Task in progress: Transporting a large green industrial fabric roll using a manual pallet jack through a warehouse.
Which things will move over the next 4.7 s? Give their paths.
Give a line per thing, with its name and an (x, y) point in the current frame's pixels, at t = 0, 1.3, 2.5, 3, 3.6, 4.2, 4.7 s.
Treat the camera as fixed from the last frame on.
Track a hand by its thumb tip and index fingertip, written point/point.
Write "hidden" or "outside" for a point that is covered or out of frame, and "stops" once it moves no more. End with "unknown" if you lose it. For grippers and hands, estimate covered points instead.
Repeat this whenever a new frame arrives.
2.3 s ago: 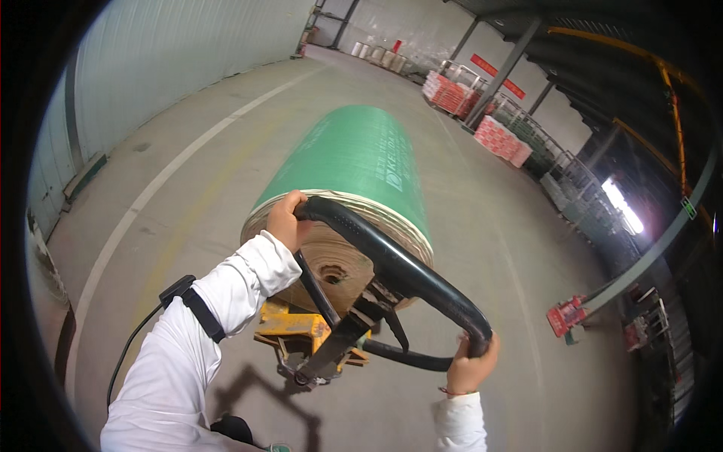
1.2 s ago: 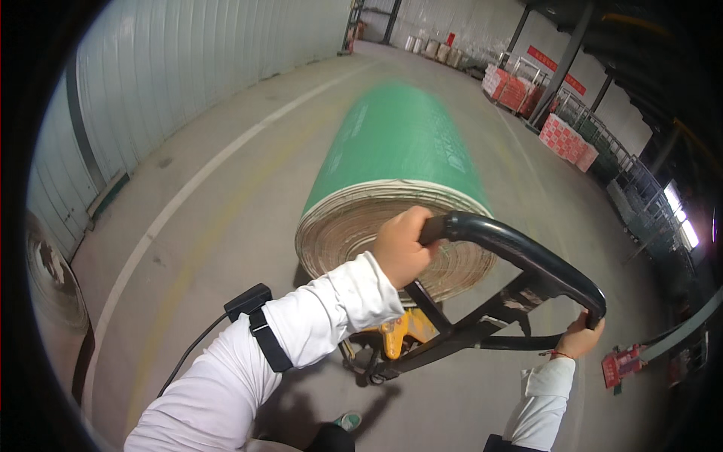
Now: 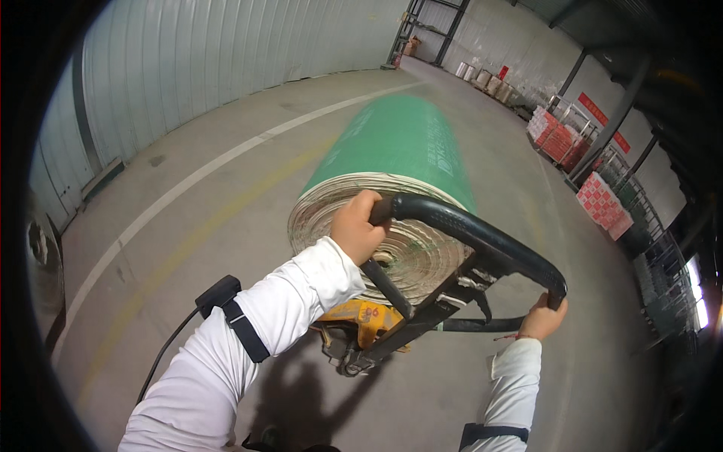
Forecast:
yellow pallet jack with black handle: (416, 322) (425, 147) (412, 98) (408, 86) (409, 77) (417, 75) (427, 75)
large green fabric roll: (390, 183) (423, 99) (416, 74) (409, 67) (416, 64) (417, 61) (426, 62)
left hand: (379, 219)/(372, 203) (397, 102)/(394, 96) (390, 74)/(388, 71) (394, 65)/(391, 62) (393, 61)/(390, 60) (411, 62)/(409, 61) (420, 63)/(418, 62)
right hand: (543, 292)/(550, 290) (484, 136)/(487, 138) (446, 94)/(448, 95) (441, 85)/(443, 86) (432, 77)/(434, 77) (442, 78)/(443, 78) (450, 77)/(451, 78)

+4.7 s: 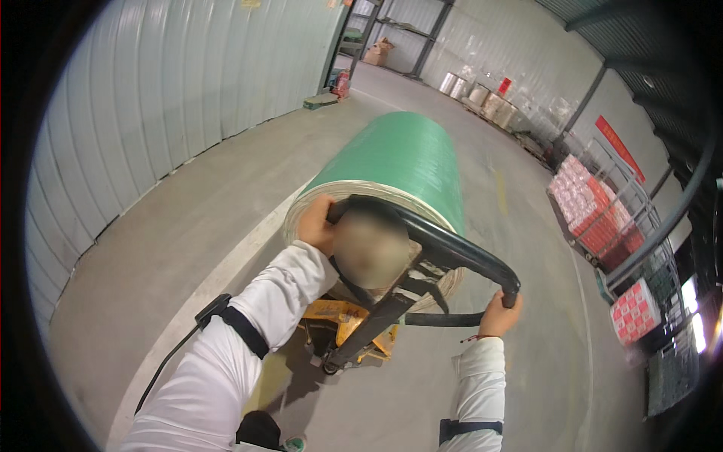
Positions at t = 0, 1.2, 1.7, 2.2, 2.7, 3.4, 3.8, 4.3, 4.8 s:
yellow pallet jack with black handle: (382, 316) (426, 151) (432, 133) (436, 118) (442, 112) (439, 99) (440, 97) (436, 90) (432, 85)
large green fabric roll: (384, 192) (419, 108) (420, 99) (429, 93) (422, 88) (430, 81) (423, 79) (426, 74) (419, 71)
left hand: (345, 217)/(335, 206) (410, 112)/(407, 106) (423, 103)/(421, 98) (423, 94)/(421, 91) (434, 91)/(433, 88) (431, 81)/(430, 79) (432, 81)/(431, 79) (428, 77)/(426, 75) (425, 72)/(424, 71)
right hand: (503, 291)/(507, 292) (483, 152)/(484, 153) (480, 134)/(481, 135) (470, 121)/(473, 121) (476, 114)/(477, 114) (465, 99)/(466, 100) (464, 98)/(466, 98) (455, 90)/(456, 90) (450, 84)/(451, 84)

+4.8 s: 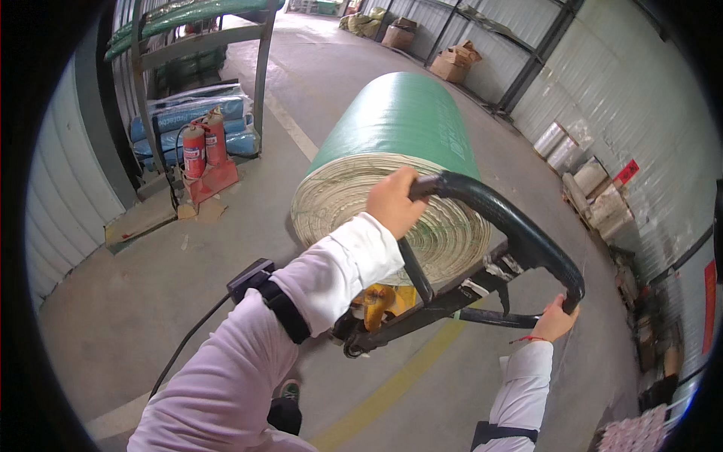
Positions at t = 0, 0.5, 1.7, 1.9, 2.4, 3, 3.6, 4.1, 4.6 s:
yellow pallet jack with black handle: (435, 308) (470, 206) (459, 105) (456, 97) (447, 79) (431, 62) (419, 53) (405, 44) (392, 37)
large green fabric roll: (395, 167) (439, 119) (440, 69) (439, 65) (417, 52) (418, 42) (400, 35) (397, 30) (379, 24)
left hand: (423, 194)/(415, 181) (455, 130)/(449, 121) (440, 73)/(437, 70) (440, 66)/(436, 62) (435, 57)/(433, 55) (418, 44)/(416, 42) (407, 39)/(405, 36) (390, 31)/(388, 29) (381, 26)/(379, 25)
right hand: (563, 295)/(565, 294) (552, 199)/(553, 201) (497, 103)/(498, 105) (490, 95)/(490, 97) (477, 77)/(478, 79) (454, 60)/(454, 61) (439, 49)/(440, 50) (418, 40)/(419, 41) (407, 33)/(407, 34)

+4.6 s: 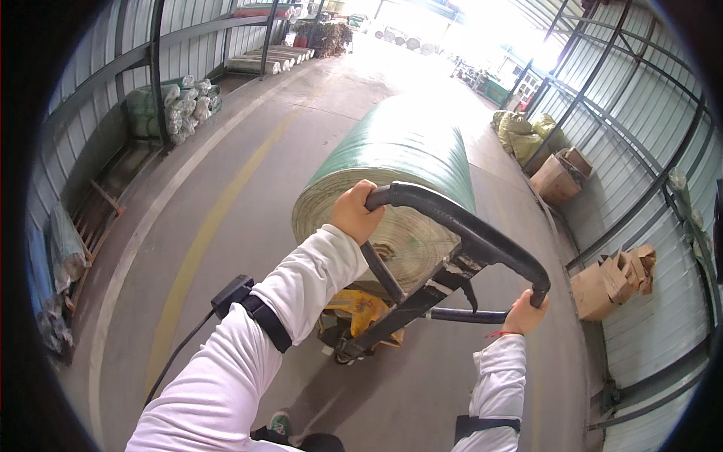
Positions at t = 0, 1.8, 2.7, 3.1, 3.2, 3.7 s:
yellow pallet jack with black handle: (407, 311) (435, 104) (441, 85) stops
large green fabric roll: (390, 183) (440, 81) (439, 65) (429, 65) (429, 65) (441, 66)
left hand: (381, 206)/(374, 194) (402, 83)/(401, 85) (419, 77)/(417, 76) (428, 75)/(427, 72) stops
right hand: (532, 289)/(531, 293) (499, 60)/(500, 58) (465, 92)/(468, 88) (469, 90)/(473, 87) (469, 87)/(473, 87) (466, 83)/(468, 83)

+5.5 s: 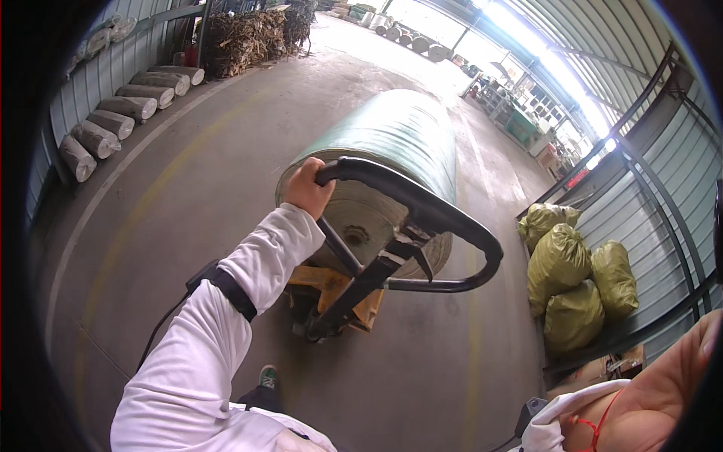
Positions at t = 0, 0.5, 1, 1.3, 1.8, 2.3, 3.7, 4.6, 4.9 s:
yellow pallet jack with black handle: (364, 282) (392, 216) (406, 173) (422, 143) (431, 127) (441, 121) (436, 88) (433, 76) (433, 76)
large green fabric roll: (375, 172) (415, 136) (426, 116) (411, 92) (421, 88) (450, 95) (442, 74) (441, 67) (443, 68)
left hand: (331, 179)/(322, 168) (352, 137)/(348, 130) (374, 117)/(372, 112) (402, 119)/(401, 113) (420, 105)/(419, 98) (415, 89)/(414, 86) (419, 67)/(417, 66) (419, 57)/(418, 57) (415, 58)/(414, 57)

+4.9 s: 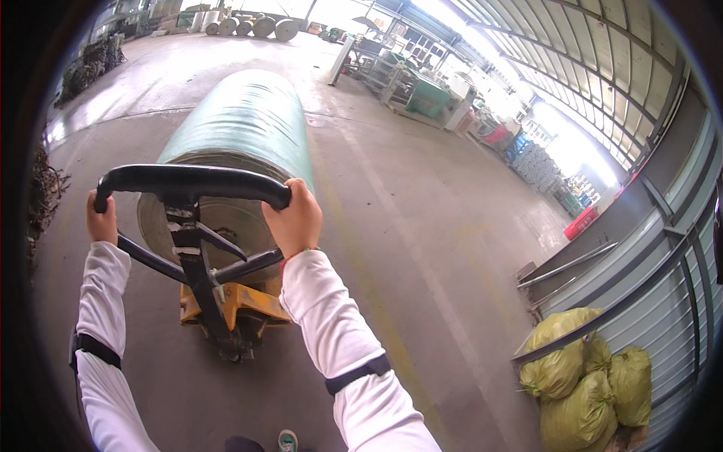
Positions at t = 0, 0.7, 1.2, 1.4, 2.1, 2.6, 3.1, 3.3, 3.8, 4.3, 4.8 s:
yellow pallet jack with black handle: (203, 282) (243, 131) (263, 94) (262, 82) (264, 63) (256, 55) (255, 49) (252, 47) (252, 42) stops
large green fabric roll: (232, 164) (246, 79) (270, 60) (259, 55) (262, 43) (256, 39) (260, 37) (259, 36) (256, 32) stops
left hand: (102, 196)/(100, 195) (205, 92)/(201, 89) (230, 68)/(228, 66) (240, 59)/(237, 58) (244, 49)/(242, 47) (240, 42)/(238, 40) (235, 39)/(234, 37) (231, 37)/(230, 36) (236, 33)/(236, 32) (235, 31)/(234, 29) (244, 28)/(243, 28)
right hand: (264, 200)/(281, 187) (306, 99)/(315, 95) (306, 72)/(311, 70) (308, 63)/(312, 63) (295, 51)/(298, 50) (284, 43)/(287, 42) (275, 39)/(278, 38) (271, 37)/(273, 36) (271, 33)/(272, 32) (266, 31)/(268, 30) (268, 14)/(267, 12)

